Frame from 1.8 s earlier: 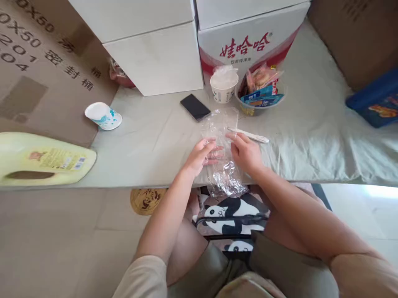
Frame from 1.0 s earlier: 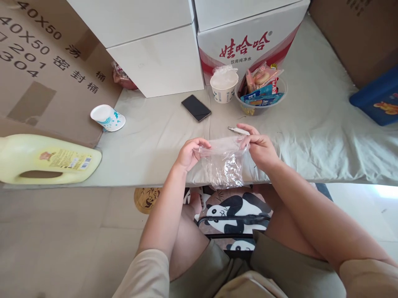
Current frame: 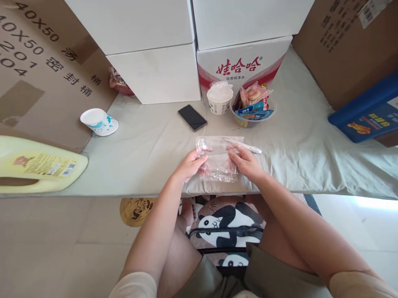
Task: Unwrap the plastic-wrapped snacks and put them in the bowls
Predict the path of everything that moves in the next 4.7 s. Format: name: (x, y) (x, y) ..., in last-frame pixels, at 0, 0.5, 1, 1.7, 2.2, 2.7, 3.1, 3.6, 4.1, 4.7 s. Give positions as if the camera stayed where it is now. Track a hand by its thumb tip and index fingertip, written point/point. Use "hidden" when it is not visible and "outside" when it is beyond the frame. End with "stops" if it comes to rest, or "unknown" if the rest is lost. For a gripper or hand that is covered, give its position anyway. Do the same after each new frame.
clear plastic wrap sheet: (219, 158) (218, 159) (224, 145) (225, 77) hidden hidden hidden hidden hidden hidden
pink translucent bowl: (121, 85) (121, 85) (121, 85) (121, 85) (121, 85) (121, 85) (121, 85) (121, 85) (118, 92) (112, 101)
pile of plastic-wrapped snacks: (116, 77) (116, 77) (116, 77) (116, 77) (116, 77) (116, 77) (116, 77) (116, 77) (113, 80) (108, 87)
left hand: (211, 157)/(211, 153) (209, 157)/(206, 154) (218, 154)/(213, 147) (223, 85)/(224, 80) (218, 108)/(219, 106) (222, 98)/(223, 98) (185, 91)/(187, 92) unknown
right hand: (225, 153)/(226, 151) (230, 154)/(230, 151) (230, 151)/(234, 154) (225, 152)/(222, 154) (224, 162)/(217, 164) (221, 163)/(212, 165) (213, 166)/(204, 165) (207, 171)/(202, 169) (206, 173)/(203, 172) (205, 168)/(201, 170)

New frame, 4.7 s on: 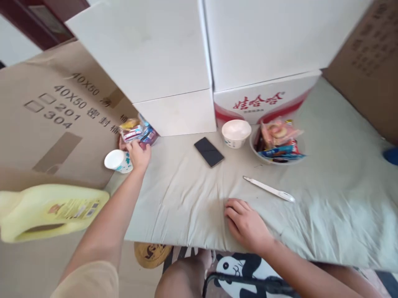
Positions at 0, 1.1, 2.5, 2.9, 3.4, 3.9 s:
white paper cup with blue pattern: (236, 133) (244, 134) (342, 94) (342, 94) hidden hidden
clear bowl of snack packets: (277, 142) (317, 144) outside (344, 108) (323, 75) hidden
left hand: (150, 145)/(145, 141) (246, 141)/(243, 127) (276, 187)/(277, 186) (259, 197)/(264, 197) (254, 193)/(261, 191) (226, 201)/(230, 192)
right hand: (231, 219)/(226, 221) (328, 162)/(333, 163) (365, 170)/(371, 171) (334, 132)/(340, 127) (306, 132)/(307, 126) (248, 168)/(254, 158)

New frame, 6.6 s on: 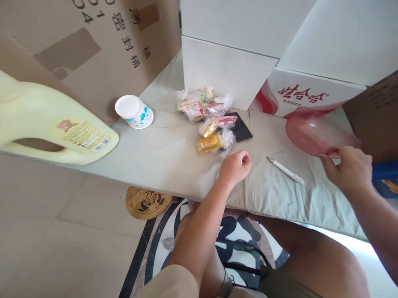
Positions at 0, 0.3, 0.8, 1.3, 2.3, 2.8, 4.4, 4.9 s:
pink translucent bowl: (320, 136) (324, 144) (302, 128) stops
white paper cup with blue pattern: (134, 112) (134, 112) (134, 112) (138, 115) (265, 148) (264, 120) (258, 112) (258, 112)
blue snack packet: hidden hidden hidden hidden (158, 105) (158, 105) (138, 112) (190, 143)
clear plastic wrap sheet: hidden hidden hidden hidden (158, 105) (158, 105) (138, 112) (192, 144)
left hand: (248, 162)/(252, 162) (256, 162)/(259, 163) (255, 160)/(252, 170) (227, 161)/(231, 158) (263, 147)/(255, 138) (252, 137)/(248, 133) unknown
right hand: (322, 154)/(327, 155) (317, 163)/(321, 167) (230, 136)/(225, 130) (142, 118)/(136, 121) (286, 156)/(285, 147) (282, 120)/(288, 112) (137, 132)/(133, 122) (198, 145)/(194, 135)

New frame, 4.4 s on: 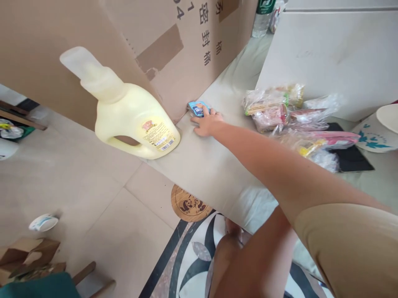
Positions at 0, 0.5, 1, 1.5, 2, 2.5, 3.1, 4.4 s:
blue snack packet: (199, 108) (282, 162) outside outside (385, 215) (356, 196) (344, 197) (361, 213)
clear plastic wrap sheet: (199, 108) (286, 167) outside outside outside (382, 204) (370, 206) (388, 225)
right hand: (196, 130)/(193, 119) (303, 172)/(294, 154) outside outside outside outside outside outside

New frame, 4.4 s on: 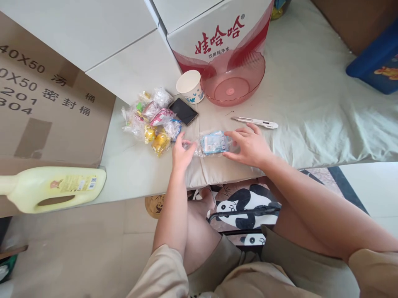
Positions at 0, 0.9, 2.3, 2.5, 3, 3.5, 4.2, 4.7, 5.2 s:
blue snack packet: (215, 143) (215, 146) (228, 77) (230, 88) stops
clear plastic wrap sheet: (212, 144) (205, 168) (218, 158) (213, 162) (207, 157) (208, 157) (212, 159) (219, 164) (221, 166)
left hand: (191, 142)/(187, 133) (200, 158)/(195, 148) (194, 139)/(193, 142) (196, 138)/(194, 143) (190, 141)/(187, 137) (194, 143)/(189, 135) (183, 136)/(180, 131) (187, 135)/(184, 132) (214, 167)/(213, 153)
right hand: (226, 150)/(224, 138) (229, 153)/(222, 148) (229, 73)/(235, 70) (220, 129)/(216, 129) (227, 171)/(221, 171) (225, 161)/(223, 156) (236, 180)/(232, 173) (250, 198)/(264, 208) (232, 159)/(221, 147)

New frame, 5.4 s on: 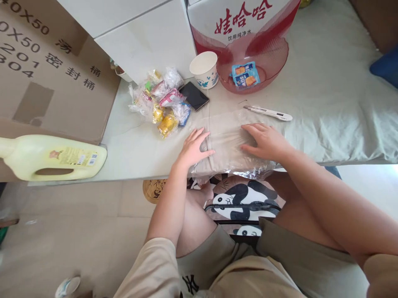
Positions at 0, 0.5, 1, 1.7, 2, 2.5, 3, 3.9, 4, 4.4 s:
clear plastic wrap sheet: (228, 152) (225, 149) (229, 137) (229, 144) (236, 155) (224, 143) (225, 133) (223, 144) (223, 141) (230, 151)
left hand: (212, 153)/(211, 135) (199, 139)/(199, 139) (190, 127)/(184, 129) (198, 141)/(189, 118) (205, 149)/(205, 121) (185, 113)/(196, 113) (213, 128)/(209, 122) (214, 140)/(205, 118) (219, 148)/(217, 128) (217, 144)/(216, 145)
right hand: (242, 145)/(239, 128) (251, 141)/(250, 137) (270, 113)/(267, 115) (262, 143)/(258, 121) (247, 129)/(241, 124) (226, 147)/(232, 146) (232, 129)/(231, 130) (236, 145)/(232, 121) (237, 144)/(230, 134) (249, 138)/(248, 136)

